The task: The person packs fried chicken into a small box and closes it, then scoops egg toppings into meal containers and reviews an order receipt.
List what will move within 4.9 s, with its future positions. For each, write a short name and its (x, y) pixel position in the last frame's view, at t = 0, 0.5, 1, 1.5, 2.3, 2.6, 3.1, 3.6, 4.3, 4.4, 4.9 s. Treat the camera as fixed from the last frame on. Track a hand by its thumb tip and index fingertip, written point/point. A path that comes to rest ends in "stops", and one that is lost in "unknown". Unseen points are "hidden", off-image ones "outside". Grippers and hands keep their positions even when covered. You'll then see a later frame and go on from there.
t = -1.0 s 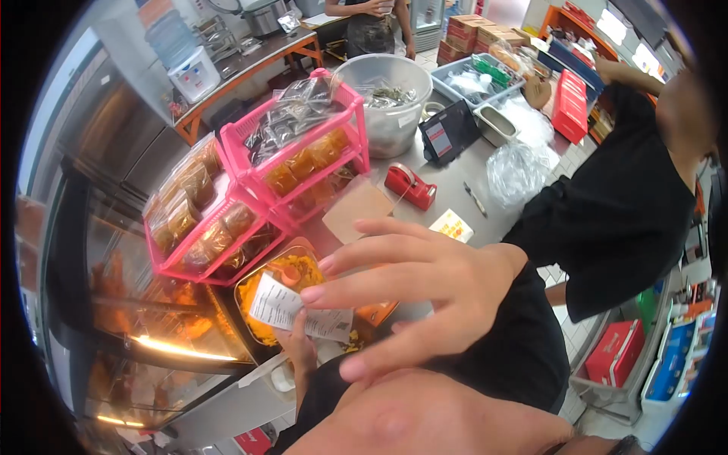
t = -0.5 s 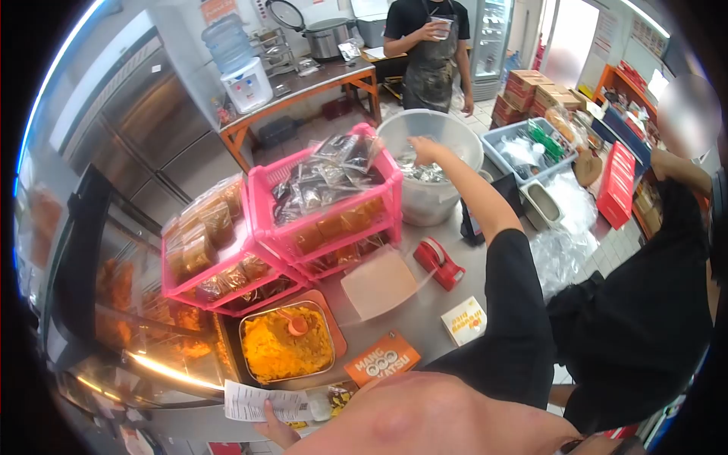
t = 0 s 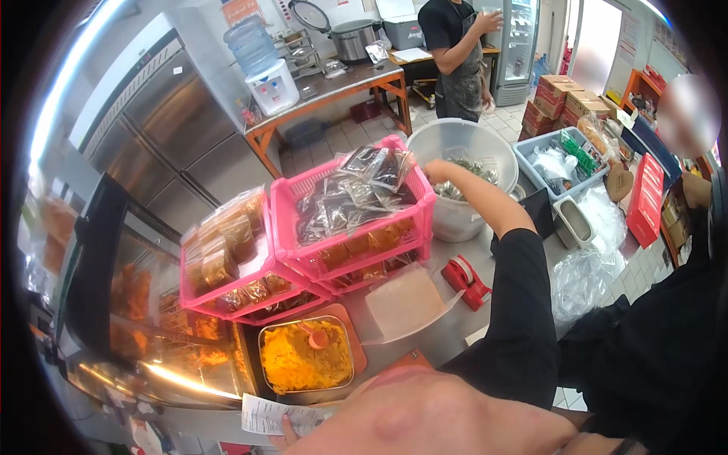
white paper order receipt: (282, 419) (286, 411) (254, 427) outside outside (373, 454) (366, 453) (423, 417) (432, 391) stops
clear packet of green seaweed: hidden (452, 137) (493, 306) (357, 404) (350, 406) stops
left hand: (285, 416)/(269, 412) (290, 411)/(274, 405) (261, 428)/(247, 420) outside outside outside/(367, 444) outside/(357, 444) (423, 430)/(420, 413) (431, 412)/(423, 389) (433, 414)/(424, 389) (434, 415)/(418, 385)
right hand: (428, 188)/(426, 180) (457, 147)/(453, 145) (472, 366)/(492, 316) (345, 436)/(346, 418) outside outside (424, 400)/(420, 392) (444, 381)/(453, 367) (442, 402)/(441, 396) (443, 405)/(443, 399) (430, 397)/(432, 386)

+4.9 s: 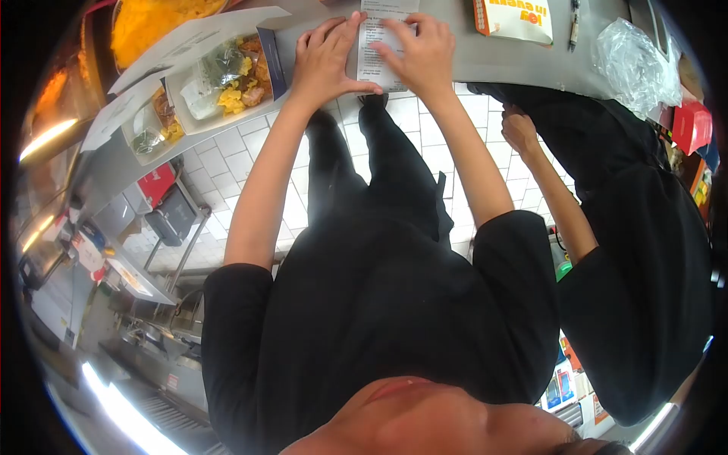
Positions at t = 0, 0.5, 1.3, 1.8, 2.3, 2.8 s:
white paper order receipt: (383, 43) (385, 39) (385, 47) (384, 32) (397, 24) (398, 35)
left hand: (378, 90)/(358, 12) (380, 87)/(358, 10) (382, 88)/(363, 13) (362, 80)/(367, 30) (281, 136)/(270, 120) (220, 130)/(197, 124)
right hand: (377, 51)/(387, 30) (377, 79)/(387, 55) (395, 77)/(407, 60) (386, 75)/(380, 49) (376, 44)/(409, 8) (354, 68)/(371, 16)

